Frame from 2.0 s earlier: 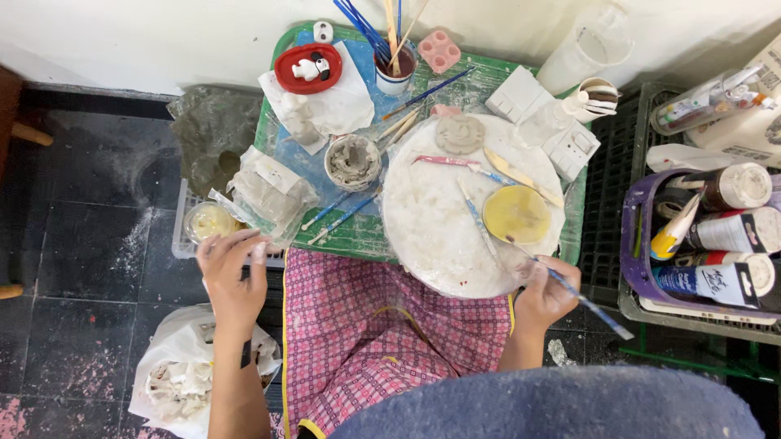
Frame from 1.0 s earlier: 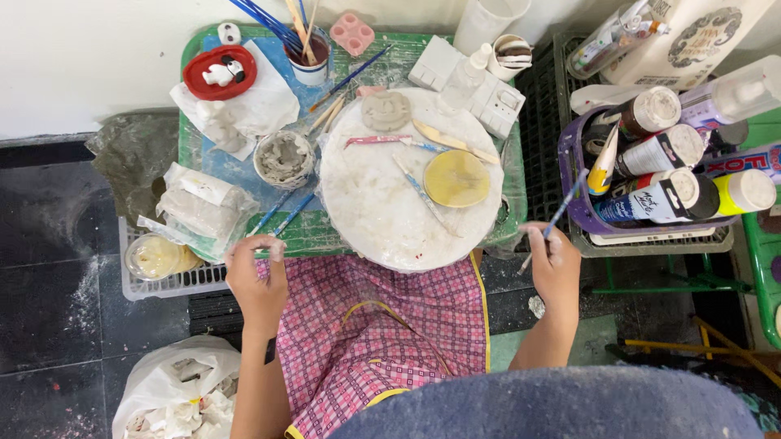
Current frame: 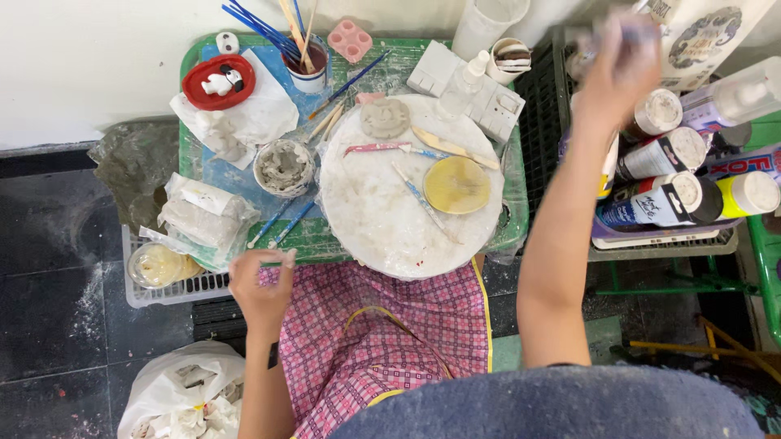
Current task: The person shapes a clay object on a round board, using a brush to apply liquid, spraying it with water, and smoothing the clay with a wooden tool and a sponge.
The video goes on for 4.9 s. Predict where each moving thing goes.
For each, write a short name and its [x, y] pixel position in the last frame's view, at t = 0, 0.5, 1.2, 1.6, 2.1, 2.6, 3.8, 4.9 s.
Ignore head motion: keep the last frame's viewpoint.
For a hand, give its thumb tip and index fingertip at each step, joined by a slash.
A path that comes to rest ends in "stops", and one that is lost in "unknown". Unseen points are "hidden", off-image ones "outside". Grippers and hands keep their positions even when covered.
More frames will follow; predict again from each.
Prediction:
blue-handled paintbrush: [635, 15] hidden hidden hidden hidden hidden outside hidden
small clear spray bottle: [463, 85] [463, 85] [566, 113] [534, 166] [547, 174] stops
round yellow sponge: [456, 185] [456, 185] [456, 185] [456, 185] [456, 185] [504, 152] [470, 127] [470, 127]
flat wooden modeling tool: [454, 149] [454, 149] [454, 149] [454, 149] [454, 149] [454, 149] [508, 154] [556, 271]
white cup of gray clay: [284, 167] [284, 167] [284, 167] [284, 167] [284, 167] [284, 167] [284, 167] [422, 239]
blue dotting tool: [423, 152] [423, 152] [423, 152] [423, 152] [423, 152] [445, 152] [448, 174] [448, 174]
clay-coated blue sculpting tool: [422, 200] [422, 200] [422, 200] [422, 200] [422, 200] [399, 153] [393, 173] [393, 173]
left hand: [292, 255]/[282, 261] [299, 256]/[294, 255] [339, 251]/[340, 246] [369, 242]/[363, 236] [378, 184]/[390, 174] [362, 160]/[365, 151] [309, 199]/[246, 160] [439, 268]/[401, 197]
right hand: [606, 29]/[601, 32] [528, 78]/[532, 73] [541, 122]/[575, 97] [514, 169]/[539, 152] [463, 215]/[481, 178] [503, 161]/[508, 150] [517, 162]/[519, 154] [556, 279]/[554, 262]

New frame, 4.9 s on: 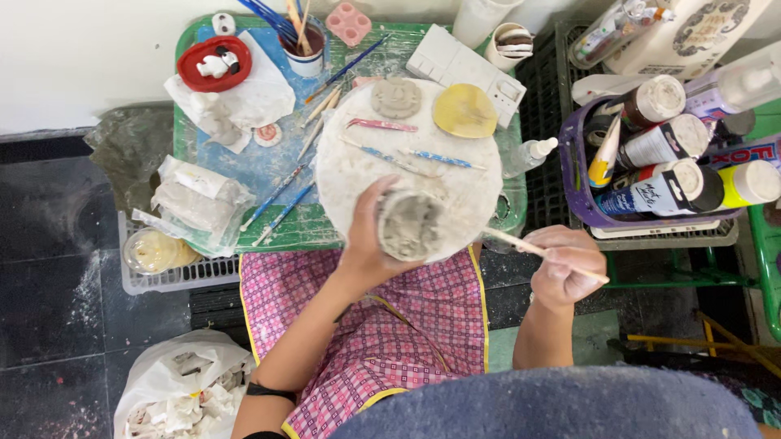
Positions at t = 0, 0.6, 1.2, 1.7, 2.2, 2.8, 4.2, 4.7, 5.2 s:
flat wooden modeling tool: [545, 255] [494, 236] [475, 222] [459, 246] [458, 213] [439, 225] [416, 235] [428, 253] [497, 242]
white cup of gray clay: [411, 224] [440, 228] [416, 207] [413, 205] [418, 192] [403, 242] [368, 227] [364, 232] [359, 234]
left hand: [429, 254]/[389, 182] [447, 249]/[433, 191] [435, 221]/[397, 176] [418, 245]/[406, 159] [431, 217]/[401, 156] [400, 291]/[401, 183] [391, 266]/[350, 170] [378, 272]/[360, 189] [367, 277]/[355, 192]
right hand: [546, 263]/[545, 246] [488, 238]/[493, 231] [490, 209]/[473, 221] [466, 253]/[454, 258] [476, 208]/[450, 224] [432, 234]/[429, 226] [420, 246]/[418, 243] [433, 263]/[429, 264] [501, 245]/[495, 249]

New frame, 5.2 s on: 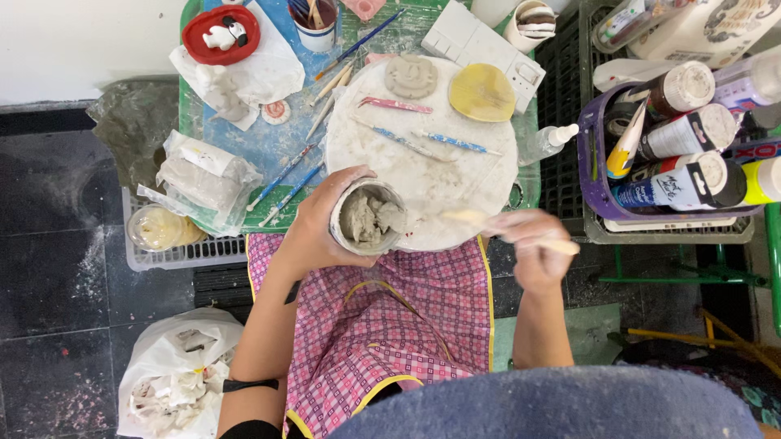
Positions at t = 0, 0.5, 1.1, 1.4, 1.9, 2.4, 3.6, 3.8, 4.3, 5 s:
round yellow sponge: [481, 93] [481, 93] [481, 93] [481, 93] [481, 93] [481, 93] [481, 93] [473, 93] [479, 84] outside
flat wooden modeling tool: [512, 232] [447, 223] [477, 210] [417, 200] [350, 171] [359, 178] [404, 168] [360, 154] [365, 153] [373, 161]
white cup of gray clay: [370, 217] [379, 227] [363, 221] [369, 229] [321, 217] [331, 223] [374, 214] [342, 206] [347, 202] [351, 206]
left hand: [377, 261]/[369, 174] [382, 272]/[382, 175] [366, 268]/[355, 172] [373, 278]/[361, 187] [346, 252]/[304, 184] [360, 255]/[306, 193] [400, 245]/[346, 184] [377, 237]/[317, 180] [380, 230]/[321, 176] [382, 237]/[325, 177]
right hand: [515, 235]/[509, 239] [468, 233]/[466, 232] [508, 214]/[503, 206] [443, 197]/[438, 190] [424, 225]/[433, 205] [426, 224]/[429, 215] [439, 179]/[446, 171] [470, 127]/[489, 68] [487, 94]/[490, 73] outside

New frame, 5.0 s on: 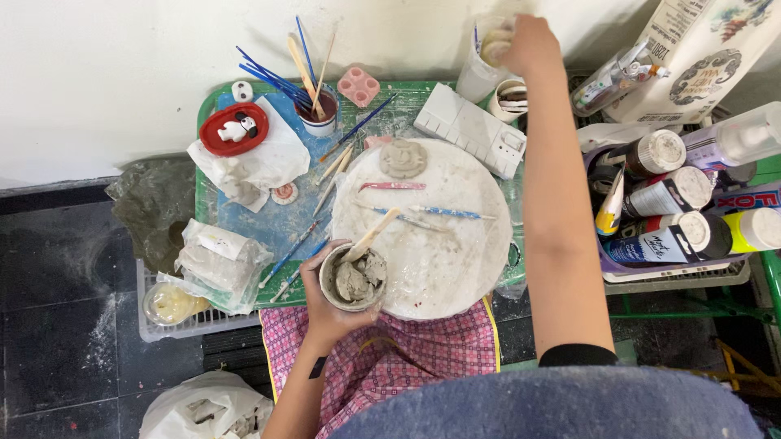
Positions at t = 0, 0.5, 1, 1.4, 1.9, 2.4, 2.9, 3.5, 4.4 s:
round yellow sponge: [495, 46] [527, 36] [543, 38] [534, 116] [417, 255] [407, 265] [396, 276] [400, 273] [400, 269]
flat wooden modeling tool: [372, 234] [367, 228] [369, 226] [384, 204] [428, 203] [432, 206] [434, 208] [437, 211] [445, 211]
white cup of gray clay: [354, 277] [352, 270] [352, 268] [369, 253] [389, 276] stops
left hand: [383, 305]/[329, 251] [381, 299]/[327, 247] [380, 294]/[327, 245] [398, 278]/[343, 232] [419, 293]/[361, 249] [418, 296]/[360, 254] [419, 296]/[360, 253] [419, 298]/[360, 254] [422, 303]/[364, 256]
right hand: [498, 53]/[507, 29] [525, 38]/[544, 23] [547, 35]/[566, 20] [553, 112]/[558, 95] [424, 242]/[409, 228] [406, 251]/[402, 244] [420, 235]/[412, 255] [418, 222]/[413, 249] [416, 215]/[411, 243]

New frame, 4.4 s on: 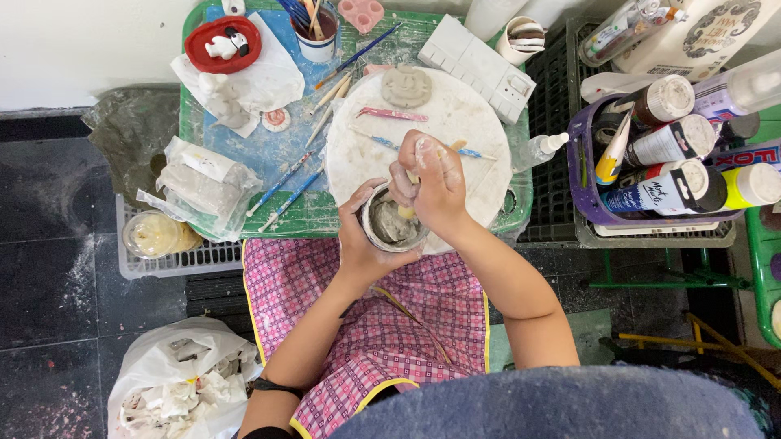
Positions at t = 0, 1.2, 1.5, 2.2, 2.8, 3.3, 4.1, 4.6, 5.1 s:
round yellow sponge: [410, 195] [442, 192] [489, 179] outside outside [514, 17] [480, 77] stops
flat wooden modeling tool: [456, 146] [399, 190] [404, 169] [293, 157] [295, 163] [292, 164] [437, 216] [447, 230] [457, 244]
white cup of gray clay: [395, 218] [394, 220] [381, 216] [299, 201] [303, 202] [302, 203] [401, 242] [407, 236] [404, 233]
left hand: [424, 244]/[366, 191] [420, 250]/[357, 185] [410, 246]/[349, 188] [337, 214]/[262, 191] [342, 215]/[266, 195] [340, 213]/[266, 194] [416, 283]/[379, 208] [424, 271]/[389, 209] [424, 266]/[381, 206]
right hand: [429, 142]/[419, 175] [460, 176]/[444, 179] [517, 186]/[529, 148] outside outside [533, 21]/[539, 18] [435, 221]/[427, 214] [445, 225]/[443, 226] [455, 238]/[448, 239]

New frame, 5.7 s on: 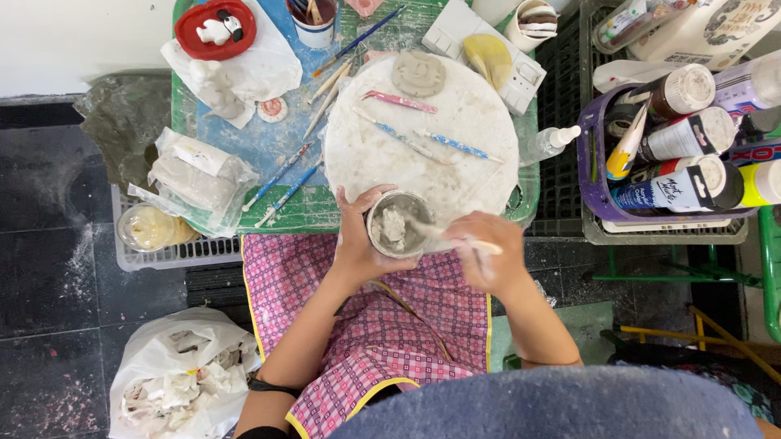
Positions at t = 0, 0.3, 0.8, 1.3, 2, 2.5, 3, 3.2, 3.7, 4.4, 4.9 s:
flat wooden modeling tool: [454, 238] [434, 246] [432, 246] [450, 232] [460, 206] [498, 210] [481, 214] [482, 219] [463, 225] [485, 211] [487, 221]
white cup of gray clay: [399, 224] [400, 225] [401, 226] [399, 227] [403, 214] [430, 211] [424, 210] [424, 210] [427, 214] [430, 210] [432, 209]
left hand: [417, 260]/[391, 193] [417, 260]/[389, 193] [418, 262]/[385, 192] [417, 263]/[384, 194] [422, 252]/[384, 182] [444, 245]/[411, 176] [438, 248]/[409, 177] [436, 248]/[406, 179] [440, 252]/[411, 180] [441, 246]/[411, 177] [444, 244]/[413, 176]
right hand: [453, 236]/[448, 234] [433, 241]/[427, 237] [428, 240]/[424, 238] [443, 228]/[440, 227] [458, 212]/[453, 207] [494, 211]/[491, 203] [495, 211]/[481, 211] [498, 218]/[484, 217] [478, 229]/[466, 229] [496, 193]/[482, 214] [499, 213]/[481, 217]

